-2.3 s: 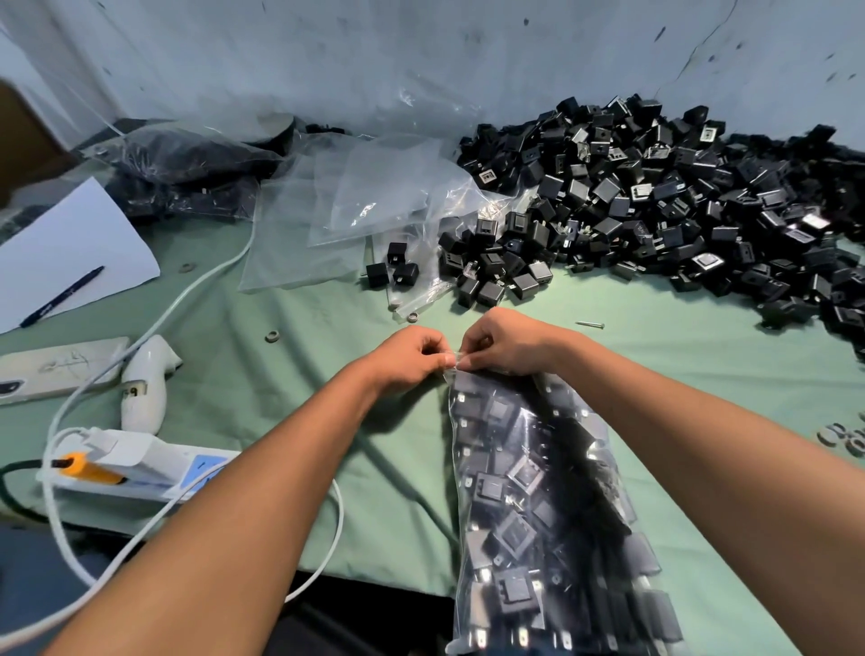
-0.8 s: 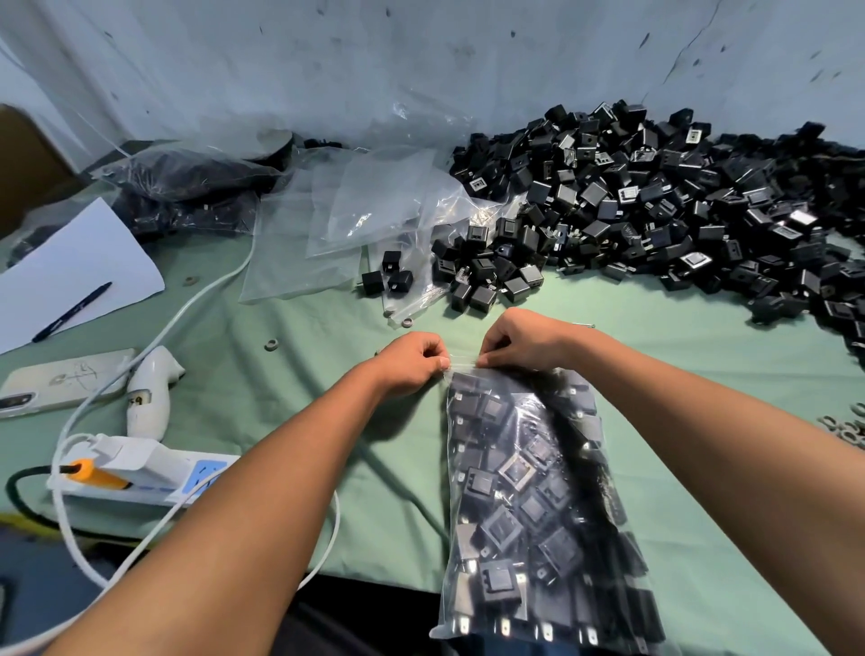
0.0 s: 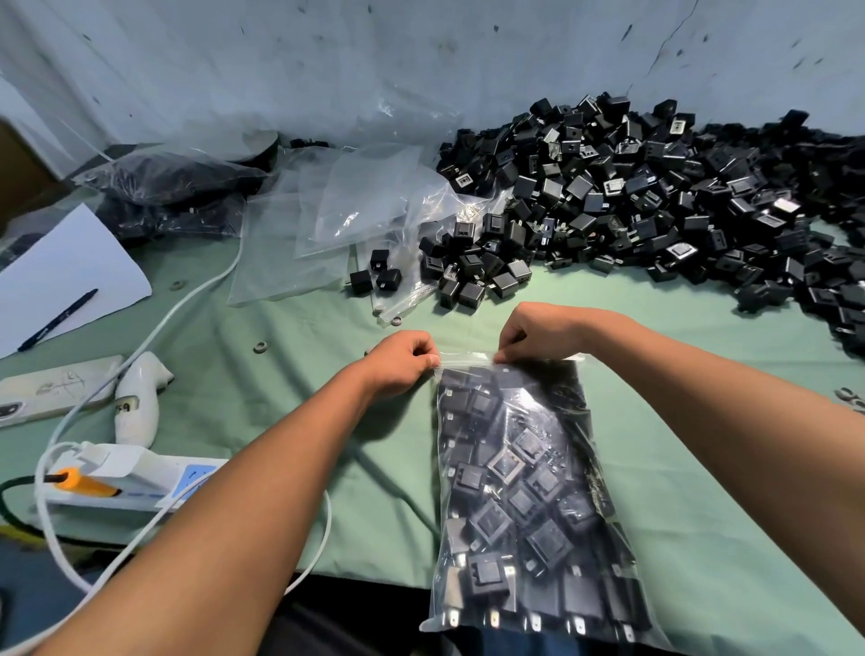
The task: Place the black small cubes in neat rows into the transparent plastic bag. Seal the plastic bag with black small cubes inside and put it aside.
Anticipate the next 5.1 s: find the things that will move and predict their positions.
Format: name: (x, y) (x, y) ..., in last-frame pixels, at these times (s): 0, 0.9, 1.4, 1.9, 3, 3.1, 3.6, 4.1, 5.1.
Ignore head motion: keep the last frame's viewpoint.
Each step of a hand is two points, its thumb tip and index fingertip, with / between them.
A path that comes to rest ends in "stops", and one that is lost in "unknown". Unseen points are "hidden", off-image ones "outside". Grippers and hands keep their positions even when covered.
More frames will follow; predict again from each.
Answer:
clear plastic bag full of black cubes: (524, 494) (515, 491) (514, 488) (502, 444) (166, 190) (164, 148) (222, 201) (232, 212) (232, 212)
clear zip plastic bag: (365, 195) (365, 195) (365, 195) (365, 195) (365, 195) (365, 195) (365, 195) (381, 197) (477, 315)
left hand: (434, 359)/(433, 366) (441, 358)/(439, 367) (442, 357)/(441, 362) (437, 295)/(445, 310) (95, 198)/(58, 221) (88, 170)/(55, 184) (220, 202)/(227, 212) (357, 243)/(351, 253) (471, 267)/(489, 243)
right hand: (494, 358)/(507, 363) (564, 352)/(596, 365) (569, 351)/(589, 369) (554, 324)/(594, 362) (163, 165)/(180, 176) (142, 135)/(156, 144) (301, 242)/(306, 241) (390, 250)/(396, 237) (701, 277)/(676, 292)

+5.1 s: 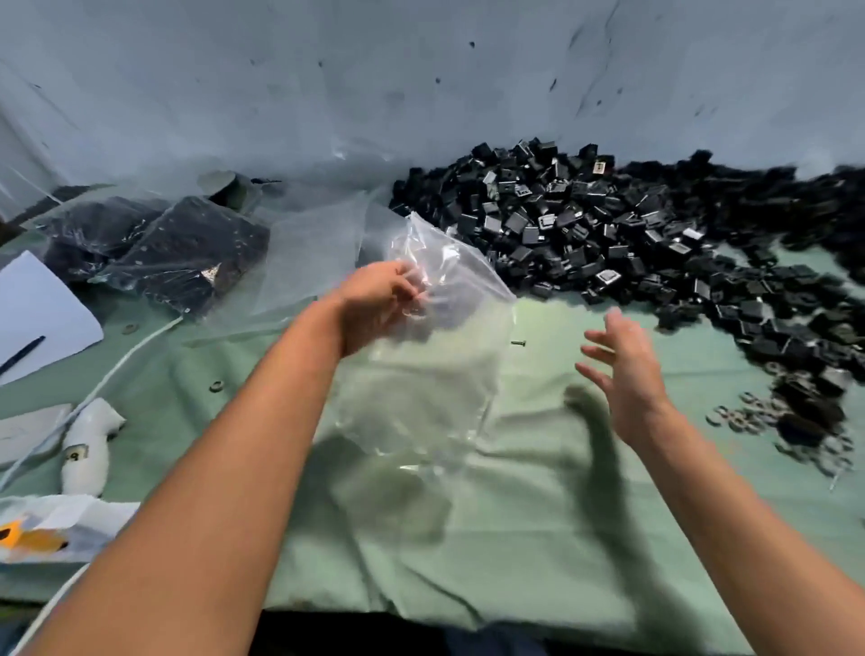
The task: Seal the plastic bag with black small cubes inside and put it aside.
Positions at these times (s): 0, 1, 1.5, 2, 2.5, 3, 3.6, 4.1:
clear zip plastic bag: (426, 345) (468, 467) (468, 432) (461, 434) (456, 422) (474, 436) (462, 433) (453, 437)
small black cube plug: hidden hidden hidden hidden hidden (492, 329) (600, 362) (599, 388)
left hand: (413, 303)/(427, 282) (438, 404)/(417, 367) (442, 402)/(416, 365) (399, 410)/(359, 375) (400, 414)/(361, 377) (402, 412)/(361, 376) (506, 381)/(485, 379) (547, 407)/(546, 412)
right hand: (613, 304)/(597, 317) (478, 400)/(490, 364) (483, 380)/(509, 351) (481, 380)/(509, 353) (395, 336)/(383, 312) (496, 343)/(494, 320) (606, 353)/(597, 350) (598, 391)/(595, 383)

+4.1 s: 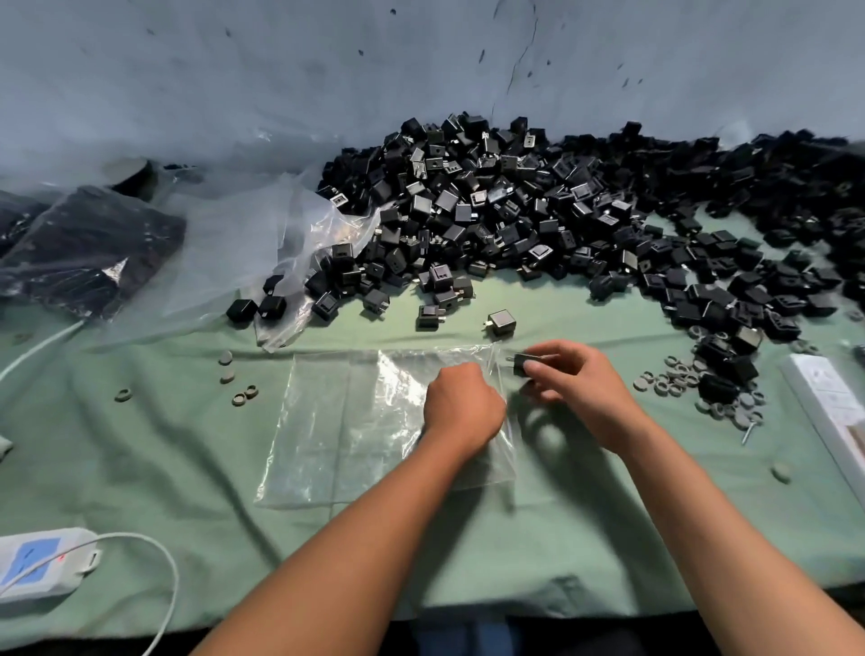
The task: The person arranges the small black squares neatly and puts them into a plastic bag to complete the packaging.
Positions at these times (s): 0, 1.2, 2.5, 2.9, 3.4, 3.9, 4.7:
small black cube plug: (527, 364) (334, 443) (276, 471) (275, 466) (282, 470) (266, 471) (292, 481)
left hand: (477, 387)/(478, 392) (456, 338)/(460, 374) (285, 375)/(277, 370) (282, 377)/(278, 371) (274, 378)/(270, 372) (275, 378)/(271, 373) (260, 392)/(260, 378)
right hand: (526, 367)/(524, 359) (423, 415)/(409, 437) (278, 460)/(285, 441) (276, 454)/(300, 445) (314, 459)/(273, 451) (304, 463)/(259, 460) (468, 392)/(462, 403)

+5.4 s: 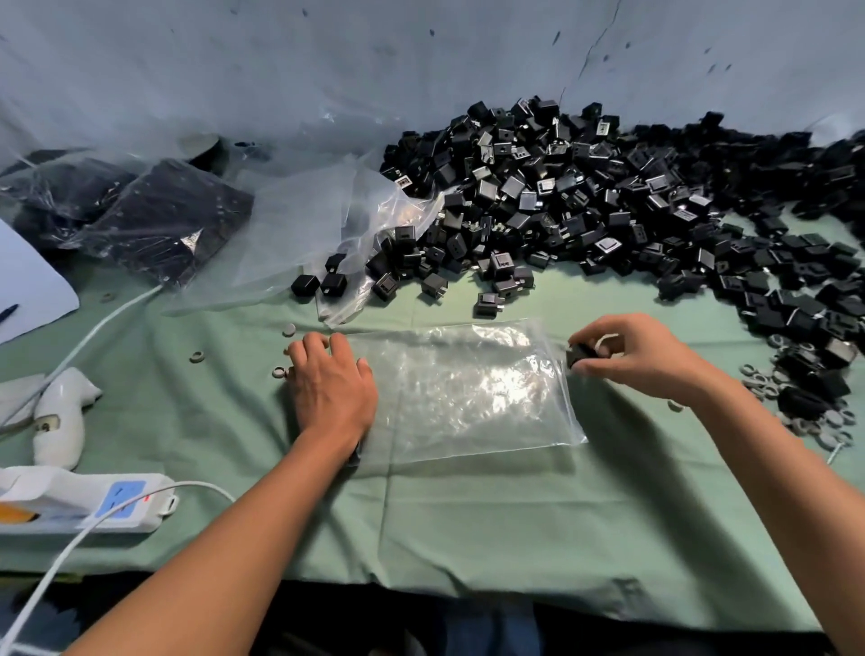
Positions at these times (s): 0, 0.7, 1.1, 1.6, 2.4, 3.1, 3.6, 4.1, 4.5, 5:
clear zip plastic bag: (459, 392) (451, 395) (449, 398) (448, 393) (457, 392) (472, 415) (462, 418) (454, 415) (469, 406) (460, 419)
small black cube plug: (584, 356) (463, 377) (444, 399) (419, 399) (389, 385) (385, 398) (360, 419) (371, 414) (363, 413) (346, 419)
left hand: (360, 361)/(341, 358) (354, 362)/(342, 363) (356, 360)/(345, 363) (354, 360)/(347, 363) (360, 356)/(353, 362) (358, 352)/(357, 358) (318, 345)/(319, 350) (411, 363)/(402, 368) (436, 318)/(424, 323) (297, 355)/(301, 375)
right hand: (575, 368)/(573, 352) (466, 392)/(448, 372) (443, 419)/(408, 369) (421, 399)/(419, 386) (396, 395)/(377, 379) (378, 411)/(372, 401) (376, 416)/(368, 404) (380, 421)/(369, 416) (373, 423)/(357, 413) (356, 431)/(367, 411)

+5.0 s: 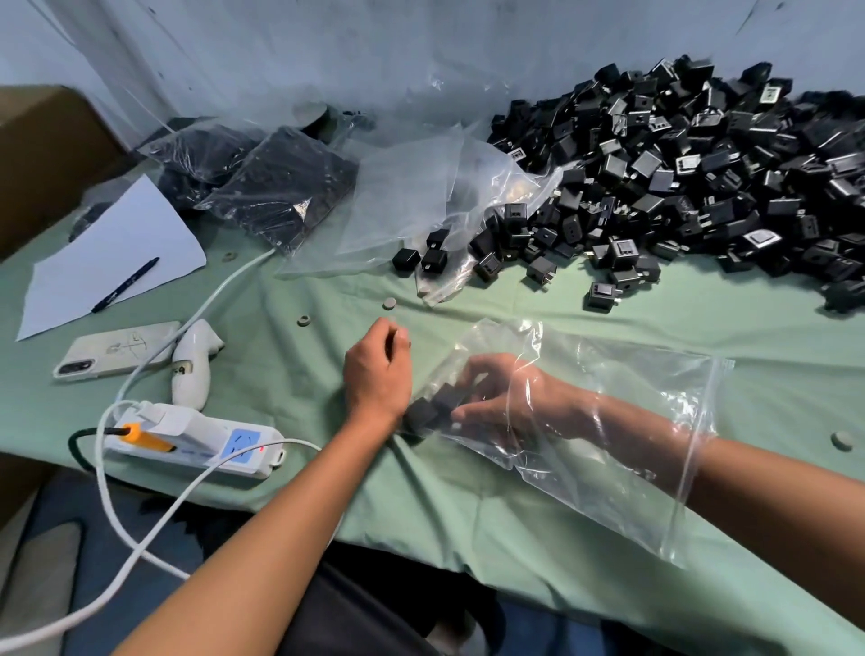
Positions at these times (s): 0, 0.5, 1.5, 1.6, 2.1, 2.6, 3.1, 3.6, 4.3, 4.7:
clear zip plastic bag: (568, 419) (574, 404) (586, 417) (583, 406) (574, 393) (568, 392) (570, 390) (558, 374) (575, 386) (571, 385)
small black cube plug: (603, 295) (603, 295) (603, 295) (603, 295) (603, 295) (725, 285) (613, 398) (519, 388) (527, 404) (508, 384)
left hand: (401, 330)/(402, 350) (417, 351)/(412, 368) (506, 342)/(483, 315) (509, 343)/(482, 313) (510, 344)/(462, 312) (513, 345)/(461, 310) (513, 343)/(460, 311) (504, 340)/(459, 309) (498, 337)/(457, 309) (495, 336)/(459, 311)
right hand: (456, 416)/(465, 396) (458, 419)/(455, 395) (519, 398)/(508, 381) (583, 391)/(564, 374) (647, 262)/(634, 256) (708, 285)/(698, 287) (614, 384)/(591, 390) (524, 378)/(512, 377) (542, 401)/(510, 372) (500, 380)/(522, 381)

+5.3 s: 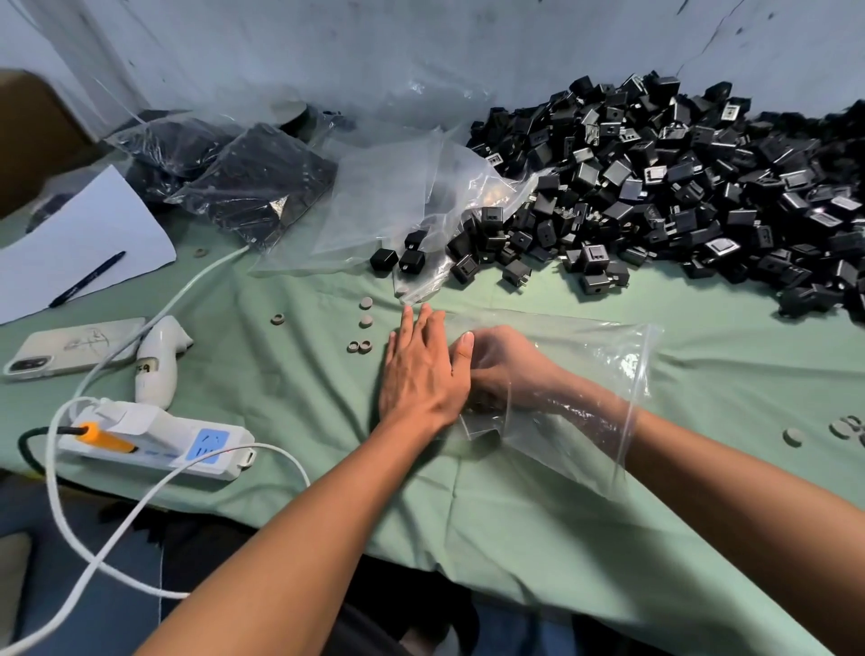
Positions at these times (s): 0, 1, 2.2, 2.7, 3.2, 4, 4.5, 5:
clear zip plastic bag: (547, 392) (526, 393) (524, 394) (536, 391) (552, 407) (537, 414) (524, 400) (537, 402)
small black cube plug: (595, 283) (595, 283) (595, 283) (595, 283) (595, 283) (595, 283) (595, 283) (612, 274)
left hand: (464, 333)/(439, 309) (388, 358)/(401, 337) (403, 345)/(394, 355) (483, 368)/(449, 319) (496, 385)/(459, 324) (495, 382)/(461, 323) (496, 385)/(461, 329) (499, 389)/(464, 328)
right hand: (460, 379)/(453, 374) (446, 364)/(441, 343) (449, 375)/(443, 381) (472, 373)/(460, 378) (611, 375)/(586, 373) (441, 315)/(441, 319) (460, 260)/(455, 265) (613, 289)/(608, 269)

